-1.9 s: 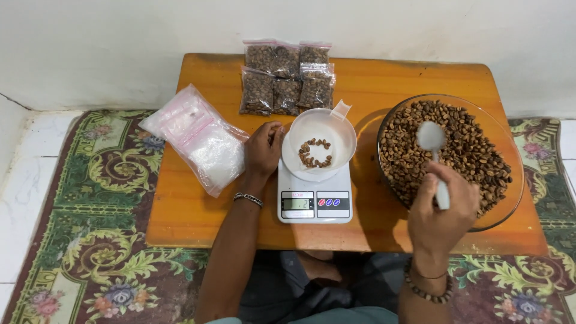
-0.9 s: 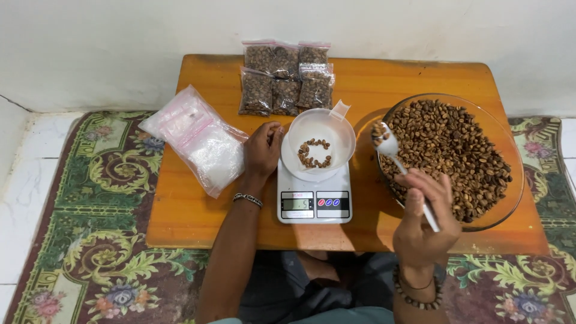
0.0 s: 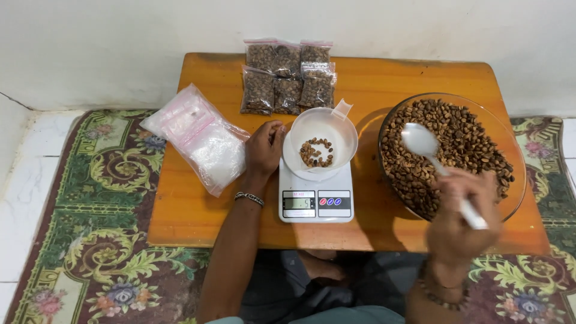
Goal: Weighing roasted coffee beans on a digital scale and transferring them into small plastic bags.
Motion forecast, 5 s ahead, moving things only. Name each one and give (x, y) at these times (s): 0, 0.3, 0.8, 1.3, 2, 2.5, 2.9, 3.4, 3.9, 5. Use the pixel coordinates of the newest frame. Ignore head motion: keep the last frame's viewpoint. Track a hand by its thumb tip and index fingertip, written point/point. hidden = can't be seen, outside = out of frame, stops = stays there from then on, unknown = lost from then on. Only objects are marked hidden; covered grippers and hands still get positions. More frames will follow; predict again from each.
pale grey spoon: (436, 166) (523, 185) (436, 175) (466, 211) (431, 183) (439, 184) (403, 172) (370, 166) (433, 184) (399, 176)
right hand: (453, 175)/(446, 178) (531, 186)/(528, 193) (436, 177)/(430, 184) (500, 207)/(482, 219) (446, 184)/(437, 184) (463, 192)/(443, 191) (424, 189)/(406, 183) (377, 183)/(368, 180) (467, 179)/(441, 189) (422, 187)/(403, 184)

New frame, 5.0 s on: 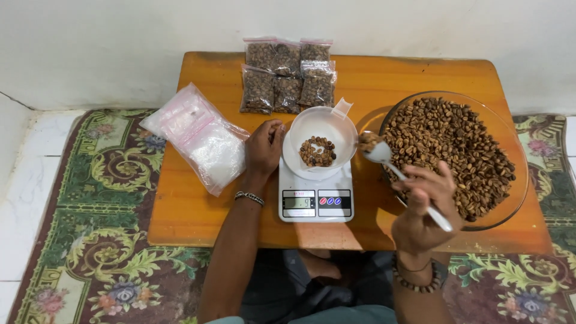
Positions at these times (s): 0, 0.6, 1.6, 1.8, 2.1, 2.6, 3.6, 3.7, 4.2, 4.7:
pale grey spoon: (400, 175) (372, 170) (433, 164) (414, 163) (369, 165) (428, 157) (391, 169) (379, 168) (379, 167) (412, 168)
right hand: (423, 186)/(404, 183) (386, 182)/(371, 183) (437, 166)/(431, 170) (420, 173)/(410, 174) (371, 178)/(364, 177) (427, 168)/(418, 168) (405, 178)/(390, 180) (392, 178)/(379, 179) (384, 180)/(374, 178) (418, 168)/(410, 175)

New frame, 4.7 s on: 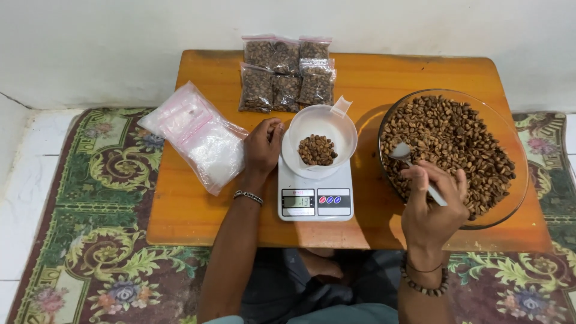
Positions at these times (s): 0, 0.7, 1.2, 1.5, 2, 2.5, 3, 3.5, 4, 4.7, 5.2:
pale grey spoon: (411, 166) (384, 166) (379, 161) (428, 153) (425, 164) (393, 163) (365, 165) (421, 160) (420, 166) (387, 160) (407, 164)
right hand: (418, 166)/(410, 173) (402, 172)/(386, 174) (384, 174)/(375, 171) (430, 163)/(423, 160) (433, 168)/(426, 169) (414, 173)/(393, 170) (374, 177)/(361, 175) (425, 165)/(414, 165) (436, 174)/(422, 174) (388, 179)/(380, 174) (407, 172)/(395, 172)

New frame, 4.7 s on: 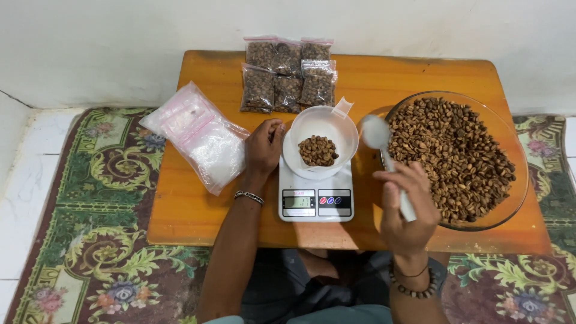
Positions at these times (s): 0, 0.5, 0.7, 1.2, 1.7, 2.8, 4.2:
pale grey spoon: (388, 161) (408, 166) (411, 168) (413, 164) (366, 164) (419, 165) (424, 158)
right hand: (389, 180)/(381, 175) (408, 173)/(396, 173) (422, 175)/(404, 176) (427, 178)/(402, 174) (372, 184)/(356, 179) (440, 177)/(415, 169) (427, 170)/(409, 167)

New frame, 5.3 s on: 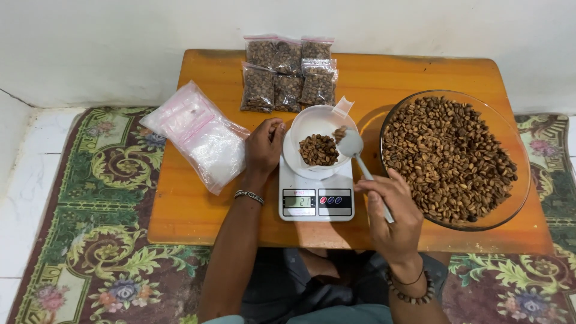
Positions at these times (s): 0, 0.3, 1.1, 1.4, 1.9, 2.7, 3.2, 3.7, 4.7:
pale grey spoon: (364, 170) (404, 160) (423, 167) (417, 164) (375, 168) (419, 169) (383, 169) (373, 169) (415, 169)
right hand: (377, 188)/(358, 183) (407, 181)/(392, 174) (439, 180)/(424, 177) (431, 188)/(416, 182) (374, 194)/(365, 191) (430, 181)/(413, 181) (390, 193)/(381, 190) (369, 193)/(361, 193) (429, 191)/(413, 188)

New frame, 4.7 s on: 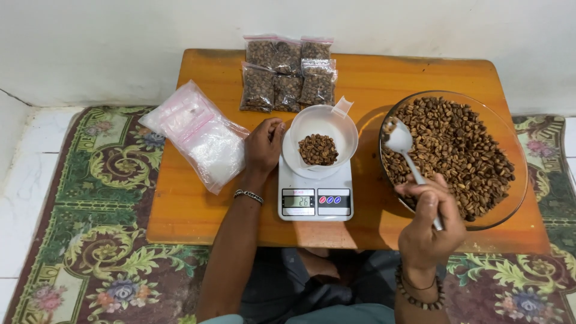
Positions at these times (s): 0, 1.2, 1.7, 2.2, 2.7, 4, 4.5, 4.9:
pale grey spoon: (414, 169) (403, 168) (419, 166) (369, 170) (430, 184) (384, 172) (428, 163) (414, 169)
right hand: (428, 191)/(412, 188) (408, 179)/(391, 178) (428, 185)/(422, 180) (371, 196)/(374, 185) (454, 194)/(440, 192) (398, 184)/(386, 178) (439, 169)/(429, 162) (427, 169)/(418, 165)

